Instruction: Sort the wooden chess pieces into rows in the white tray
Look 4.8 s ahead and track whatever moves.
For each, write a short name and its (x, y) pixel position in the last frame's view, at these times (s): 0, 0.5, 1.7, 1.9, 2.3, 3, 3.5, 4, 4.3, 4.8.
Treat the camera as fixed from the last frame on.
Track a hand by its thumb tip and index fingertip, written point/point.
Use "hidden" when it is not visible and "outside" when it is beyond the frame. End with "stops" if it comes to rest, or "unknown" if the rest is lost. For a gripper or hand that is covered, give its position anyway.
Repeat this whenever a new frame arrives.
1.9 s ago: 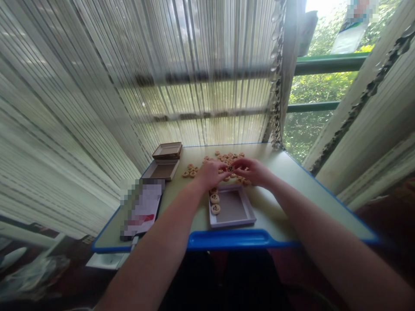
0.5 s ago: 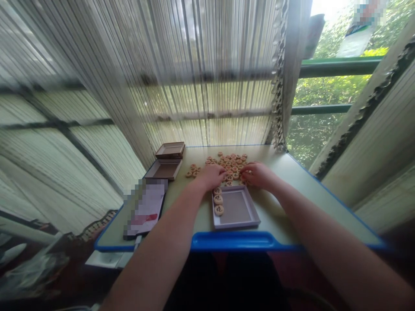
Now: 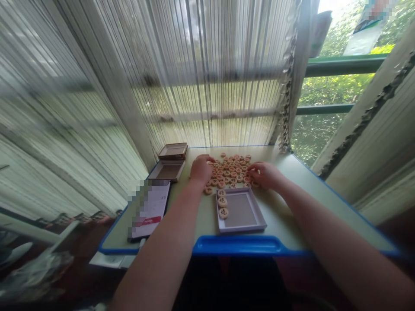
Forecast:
pile of round wooden chess pieces: (228, 171) (223, 174) (221, 177) (221, 178) (220, 176) (235, 170) (238, 173) stops
left hand: (207, 167)/(215, 162) (205, 166)/(212, 160) (191, 174)/(197, 171) (192, 173)/(197, 171) (199, 172)/(198, 170) (219, 160)/(221, 159) (243, 155)/(247, 156) (231, 159)/(240, 156) (235, 161)/(243, 160) (229, 159)/(234, 155)
right hand: (249, 171)/(247, 170) (238, 171)/(232, 170) (215, 169)/(211, 167) (215, 170)/(211, 168) (218, 165)/(215, 163) (261, 164)/(256, 164) (257, 167)/(255, 167) (256, 165)/(255, 167) (257, 168)/(253, 169) (257, 167)/(251, 168)

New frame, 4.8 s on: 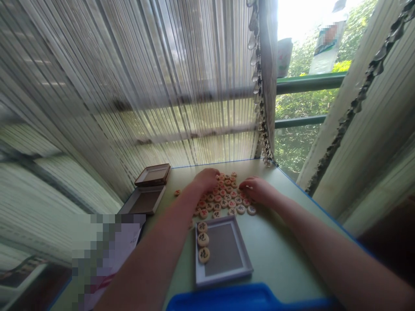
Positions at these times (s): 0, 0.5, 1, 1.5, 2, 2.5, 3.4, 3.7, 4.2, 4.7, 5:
left hand: (215, 181)/(220, 176) (213, 187)/(216, 185) (213, 187)/(215, 186) (213, 188)/(214, 186) (214, 185)/(216, 182) (212, 188)/(215, 185) (212, 172)/(217, 172) (211, 171)/(216, 172) (213, 171)/(216, 172) (214, 175)/(217, 175) (215, 174)/(217, 174)
right hand: (244, 188)/(238, 189) (242, 191)/(237, 190) (230, 207)/(224, 186) (228, 201)/(225, 190) (234, 191)/(233, 188) (242, 186)/(243, 179) (244, 197)/(243, 194) (243, 192)/(241, 190) (252, 199)/(259, 197) (253, 202)/(251, 200) (253, 194)/(250, 191)

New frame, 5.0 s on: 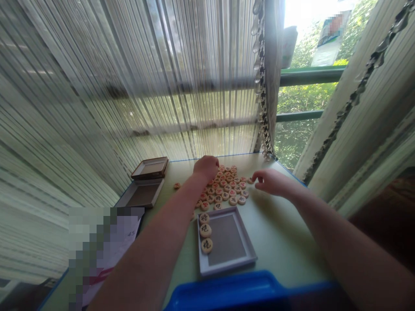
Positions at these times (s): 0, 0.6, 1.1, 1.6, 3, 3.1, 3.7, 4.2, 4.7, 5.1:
pile of round wooden chess pieces: (222, 187) (222, 188) (223, 187) (217, 188) (211, 193) (214, 194) (214, 187) stops
left hand: (215, 167)/(217, 168) (217, 174)/(222, 172) (218, 176)/(223, 173) (214, 164)/(215, 163) (192, 183)/(196, 177) (198, 184)/(199, 175) (212, 197)/(210, 197) (213, 200)/(212, 198) (214, 200)/(211, 198) (217, 203)/(213, 198)
right hand: (253, 186)/(251, 184) (250, 177)/(240, 174) (243, 178)/(238, 175) (241, 177)/(238, 175) (224, 172)/(221, 169) (227, 174)/(224, 170) (226, 199)/(222, 197) stops

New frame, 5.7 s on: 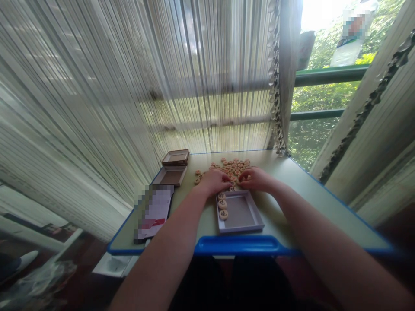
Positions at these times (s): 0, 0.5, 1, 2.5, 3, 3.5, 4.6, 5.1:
left hand: (232, 185)/(231, 182) (227, 179)/(228, 178) (211, 174)/(223, 165) (241, 159)/(243, 158) (236, 164)/(239, 159) (244, 169)/(247, 169) (236, 169)/(241, 170) (226, 169)/(231, 168)
right hand: (240, 183)/(239, 183) (247, 174)/(246, 173) (246, 173)/(244, 169) (252, 166)/(249, 165) (254, 167)/(249, 165) (250, 170)/(249, 170) (248, 172)/(249, 172) (247, 172)/(249, 173)

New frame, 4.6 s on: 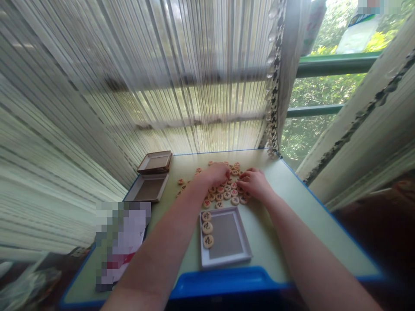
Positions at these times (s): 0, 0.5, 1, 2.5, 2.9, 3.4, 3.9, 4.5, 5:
pile of round wooden chess pieces: (223, 187) (219, 187) (221, 185) (219, 186) (215, 185) (219, 185) (215, 187) (212, 187) (210, 187)
left hand: (224, 179)/(230, 179) (212, 182)/(219, 179) (209, 181)/(213, 176) (202, 190)/(207, 187) (195, 186)/(203, 181) (205, 189)/(207, 181) (185, 192)/(192, 185) (176, 196)/(183, 188) (179, 195)/(185, 188)
right hand: (237, 181)/(239, 179) (237, 181)/(239, 180) (244, 177)/(240, 176) (235, 184)/(233, 183) (236, 190)/(233, 188) (245, 204)/(242, 200) (240, 202)/(235, 201) (232, 203)/(232, 201) (233, 205)/(233, 202)

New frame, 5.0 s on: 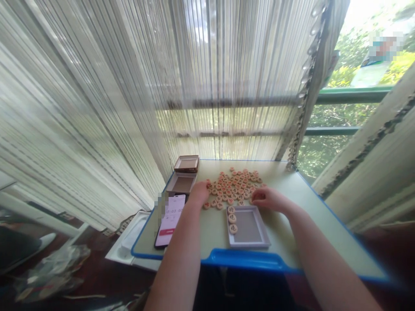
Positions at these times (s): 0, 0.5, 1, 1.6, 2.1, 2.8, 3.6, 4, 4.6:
left hand: (208, 190)/(211, 185) (209, 190)/(211, 184) (213, 186)/(216, 187) (214, 183)/(217, 184) (225, 184)/(225, 185) (216, 182)/(217, 183) (208, 183)/(211, 180) (211, 184)/(212, 181) (207, 184)/(209, 183)
right hand: (253, 203)/(253, 201) (244, 191)/(244, 191) (233, 180)/(229, 179) (228, 179)/(225, 178) (228, 179)/(225, 179) (225, 183)/(223, 183) (225, 183)/(222, 181) (226, 183)/(223, 181) (224, 185)/(219, 184)

